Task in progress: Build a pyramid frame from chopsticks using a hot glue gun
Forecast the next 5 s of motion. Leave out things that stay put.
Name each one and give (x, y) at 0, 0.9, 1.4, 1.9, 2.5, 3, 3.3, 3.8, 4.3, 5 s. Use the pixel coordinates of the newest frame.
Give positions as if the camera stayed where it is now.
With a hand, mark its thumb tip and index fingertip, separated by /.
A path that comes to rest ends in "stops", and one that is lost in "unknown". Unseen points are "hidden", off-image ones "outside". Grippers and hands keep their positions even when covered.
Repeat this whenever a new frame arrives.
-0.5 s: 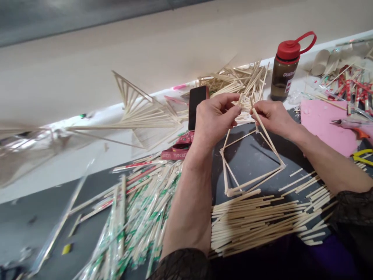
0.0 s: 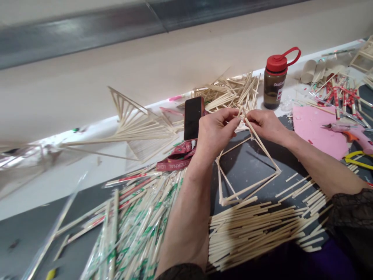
left hand: (239, 119)/(242, 114) (238, 118)/(241, 113) (238, 118)/(242, 113) (238, 118)/(241, 113) (242, 117)/(242, 108) (241, 119)/(242, 121) (238, 123)/(242, 121) (245, 125)/(246, 116) (247, 119)/(246, 111) (247, 121)/(243, 112)

